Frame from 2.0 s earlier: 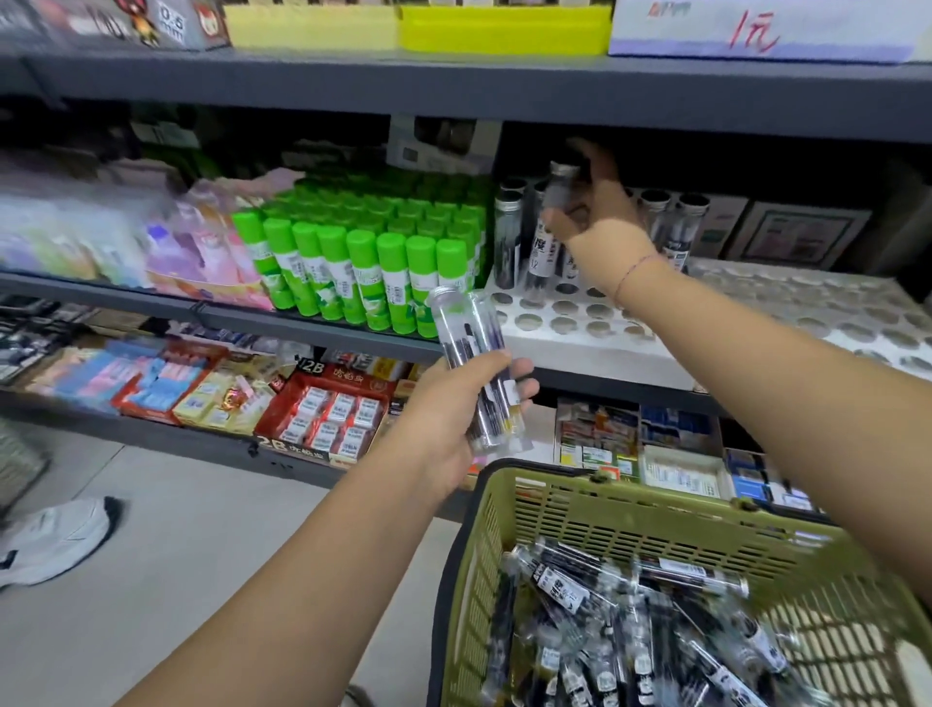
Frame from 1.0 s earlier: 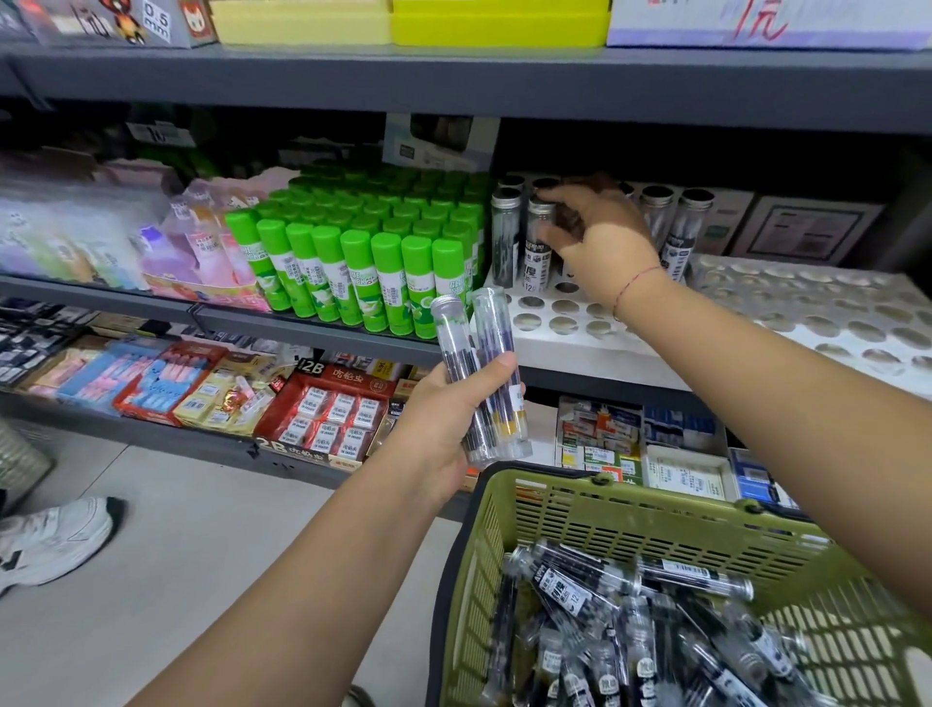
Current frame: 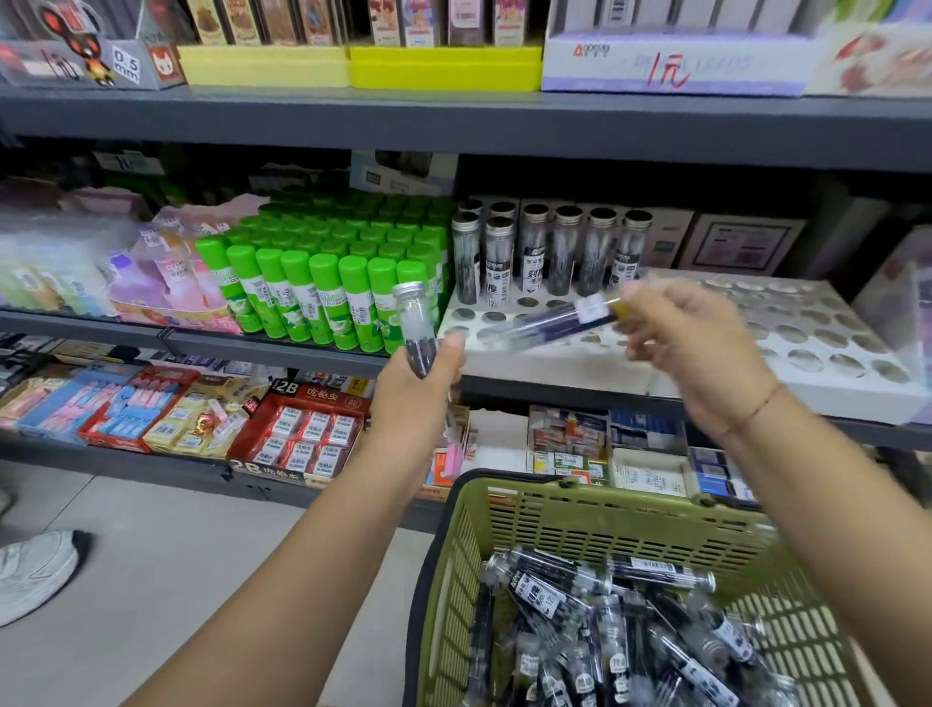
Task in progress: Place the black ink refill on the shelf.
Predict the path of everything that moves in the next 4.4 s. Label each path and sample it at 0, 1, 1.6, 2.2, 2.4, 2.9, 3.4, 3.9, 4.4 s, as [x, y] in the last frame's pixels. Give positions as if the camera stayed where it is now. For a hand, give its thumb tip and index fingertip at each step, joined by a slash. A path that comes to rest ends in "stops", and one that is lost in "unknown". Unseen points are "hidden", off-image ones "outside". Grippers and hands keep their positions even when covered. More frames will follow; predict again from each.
blue ink refill tube: [561, 321] [685, 236] [668, 247] [673, 233] stops
black ink refill tube: [422, 350] [665, 370] [663, 369] [593, 342] [570, 296] [539, 251] [536, 256] [528, 270] [528, 266]
left hand: [453, 330]/[456, 350] [702, 389]/[655, 348] [707, 387]/[662, 367] [634, 357]/[618, 335] [566, 341]/[551, 323] [535, 384]/[511, 331] [533, 383]/[511, 331] [534, 388]/[512, 335] [478, 577]/[429, 519]
right hand: [618, 292]/[612, 310] [717, 181]/[722, 171] [671, 235]/[674, 210] [610, 305]/[585, 279] [581, 266]/[586, 234] [529, 218]/[539, 192] [530, 226]/[539, 205] [524, 249]/[526, 219] [555, 627]/[561, 574]

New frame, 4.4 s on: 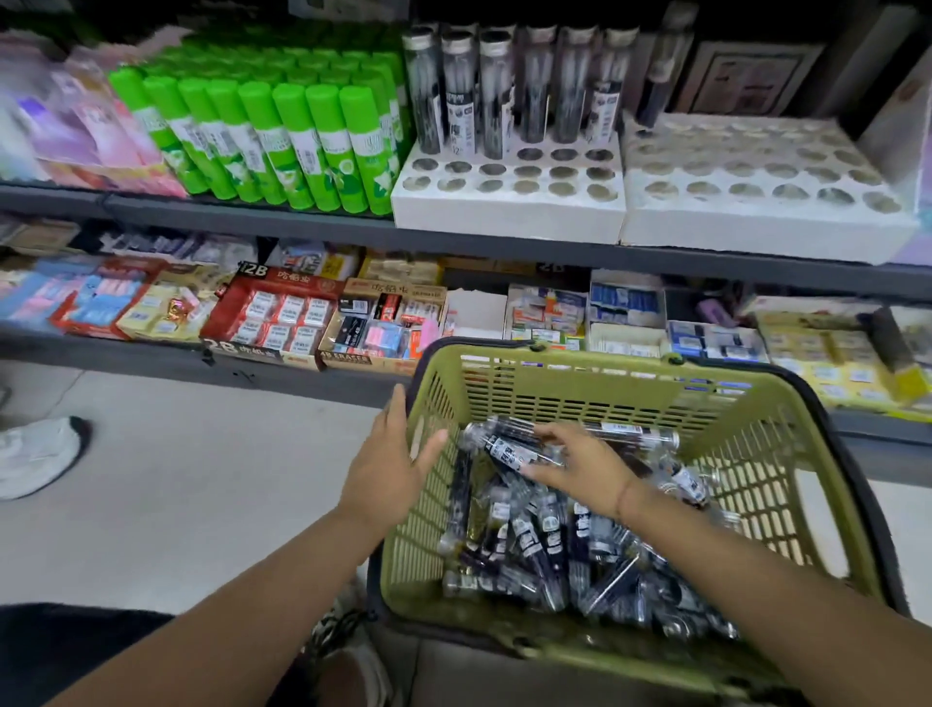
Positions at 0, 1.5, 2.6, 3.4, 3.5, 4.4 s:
black ink refill tube: hidden hidden [551, 263] [550, 67] [548, 66] [532, 73]
black ink refill tube: hidden [491, 367] [468, 320] [432, 240] [433, 233] [460, 212]
black ink refill tube: hidden [462, 366] [445, 319] [412, 245] [415, 239] [437, 235]
left hand: [445, 425]/[400, 379] [493, 330]/[512, 347] [483, 275]/[495, 285] [461, 215]/[449, 206] [464, 204]/[452, 201] [484, 192]/[485, 190]
right hand: [521, 471]/[531, 431] [489, 376]/[479, 338] [563, 296]/[527, 240] [547, 51]/outside [545, 52]/outside [481, 139]/[477, 126]

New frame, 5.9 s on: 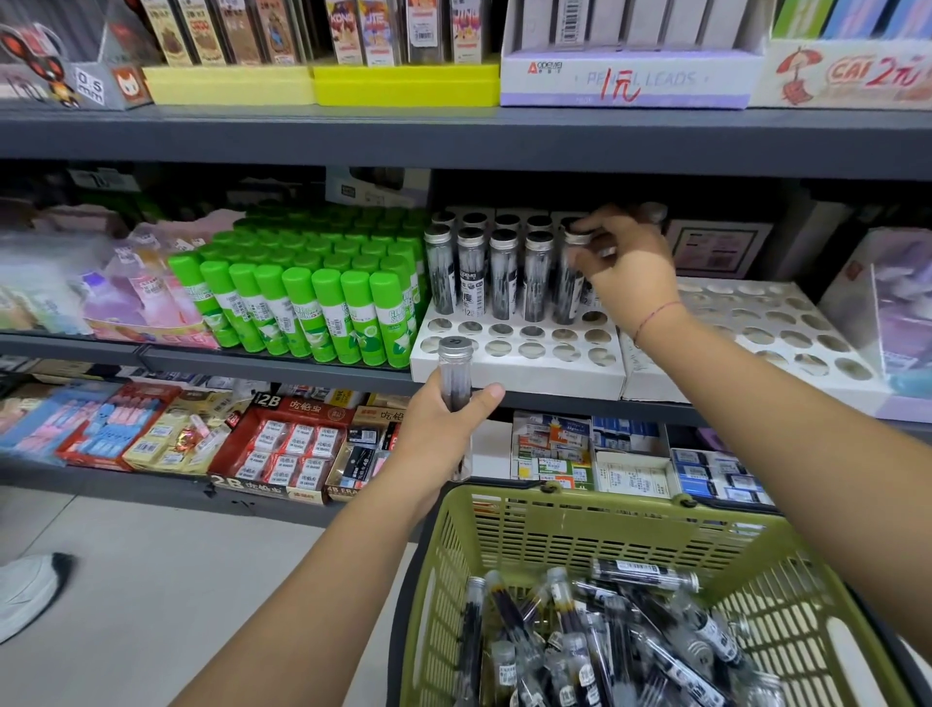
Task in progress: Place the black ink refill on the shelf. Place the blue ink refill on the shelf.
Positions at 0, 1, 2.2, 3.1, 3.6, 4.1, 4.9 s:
black ink refill tube: [456, 391] [618, 269] [602, 280] [589, 281] stops
green shopping basket: [633, 620] [633, 620] [633, 620] [648, 662] [648, 643] [655, 643] [622, 637]
left hand: [502, 381]/[489, 370] [515, 400]/[486, 347] [516, 410]/[486, 351] [445, 570]/[403, 530] [446, 568]/[415, 532] [450, 567]/[426, 536] [567, 507]/[590, 520]
right hand: [571, 253]/[567, 236] [630, 228]/[646, 201] [604, 261]/[606, 237] [539, 689]/[571, 631] outside/[562, 641] outside [557, 534]/[538, 512]

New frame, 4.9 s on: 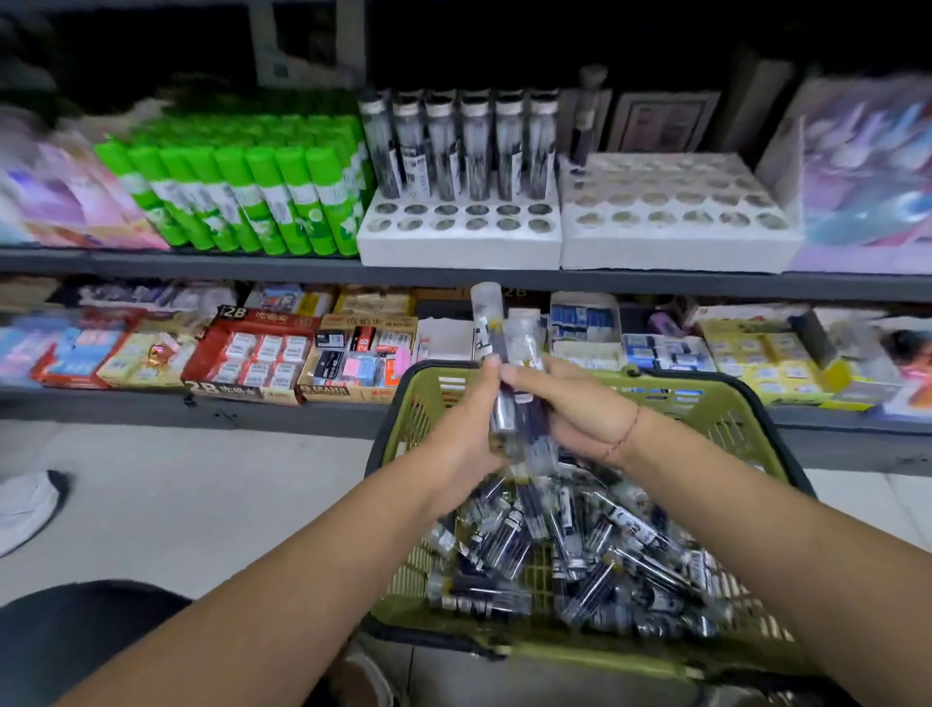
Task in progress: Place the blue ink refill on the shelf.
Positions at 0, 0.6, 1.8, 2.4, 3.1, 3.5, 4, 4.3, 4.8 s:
blue ink refill tube: [533, 401] [579, 287] [625, 122] [611, 135] stops
blue ink refill tube: hidden [535, 292] [526, 286] [528, 284] [628, 168] [667, 122] [646, 127] [644, 128] [641, 137]
blue ink refill tube: [494, 361] [513, 264] [498, 256] [500, 254] [490, 202] [475, 206] [476, 214] [481, 214] [484, 220]
left hand: [500, 353]/[530, 376] [548, 295]/[551, 283] [540, 281]/[533, 275] [544, 280]/[536, 274] [521, 230]/[517, 227] [498, 217]/[486, 249] [509, 213]/[479, 235] [508, 215]/[477, 214] [499, 235]/[477, 215]
right hand: [491, 377]/[483, 372] [577, 249]/[579, 271] [625, 87]/[639, 62] [618, 93]/[619, 87] [635, 136]/[666, 89] [656, 79]/[684, 52] [644, 108]/[663, 57] [641, 108]/[659, 53] [635, 129]/[649, 75]

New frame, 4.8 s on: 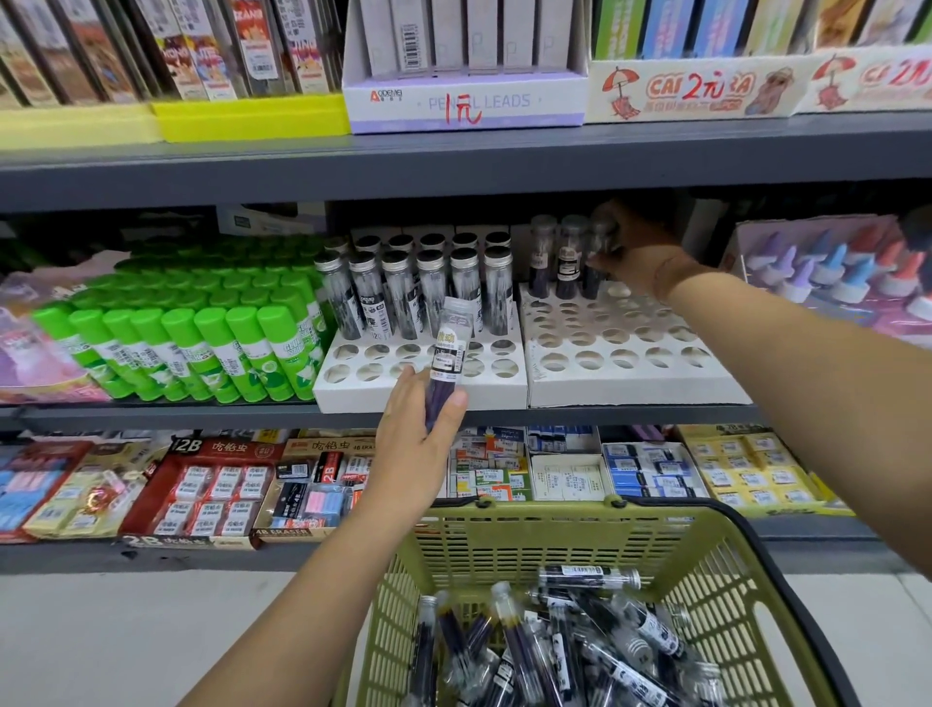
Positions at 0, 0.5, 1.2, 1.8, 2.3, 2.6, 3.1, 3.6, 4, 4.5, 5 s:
blue ink refill tube: [447, 361] [502, 347] [649, 247] [627, 249] [623, 254] [624, 257] [624, 266] stops
black ink refill tube: hidden hidden hidden hidden hidden hidden hidden hidden hidden [618, 659] [592, 695]
green shopping basket: [582, 627] [582, 627] [582, 627] [582, 627] [582, 627] [582, 627] [576, 686] [579, 690] outside outside outside
left hand: [460, 390]/[438, 361] [517, 381]/[512, 373] [617, 424]/[599, 348] [616, 421]/[597, 348] [613, 424]/[596, 351] [607, 421]/[593, 349] [419, 606]/[384, 545] [412, 586]/[367, 533] [419, 585]/[380, 533] [429, 586]/[392, 536] [567, 694]/outside
right hand: [590, 261]/[597, 213] [547, 299]/[547, 279] [658, 198]/[670, 194] [627, 217]/[645, 196] [626, 236]/[629, 212] [638, 243]/[639, 209] [546, 621]/[561, 588] outside/[620, 592] outside/[614, 649] outside/[611, 684] [587, 633]/[565, 678]

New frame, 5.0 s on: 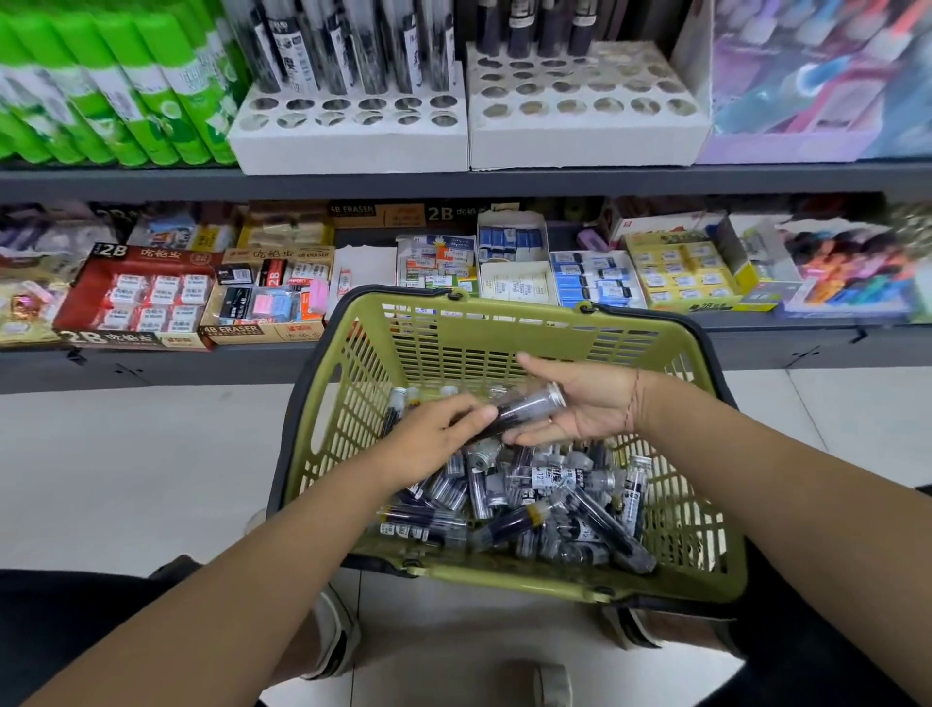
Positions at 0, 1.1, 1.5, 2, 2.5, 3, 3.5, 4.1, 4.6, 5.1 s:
black ink refill tube: [515, 413] [470, 416] [449, 405] [294, 261] [267, 276] [163, 99] [160, 109] [178, 106] stops
black ink refill tube: hidden [487, 451] [467, 443] [326, 295] [305, 301] [225, 137] [221, 145] [232, 144] [271, 7] [268, 39]
black ink refill tube: [609, 529] [609, 529] [599, 501] [461, 280] outside outside outside outside stops
left hand: [494, 409]/[494, 428] [507, 432]/[492, 419] [489, 430]/[467, 415] [348, 274]/[338, 276] [318, 278]/[309, 281] [219, 106]/[223, 110] [221, 113]/[228, 115] [232, 117]/[239, 114] [220, 107]/[223, 109] [221, 108]/[220, 105]
right hand: [514, 366]/[494, 406] [510, 423]/[509, 425] [580, 519]/[584, 499] [483, 279]/[473, 263] outside outside [215, 10]/outside [191, 77]/[193, 35] outside outside

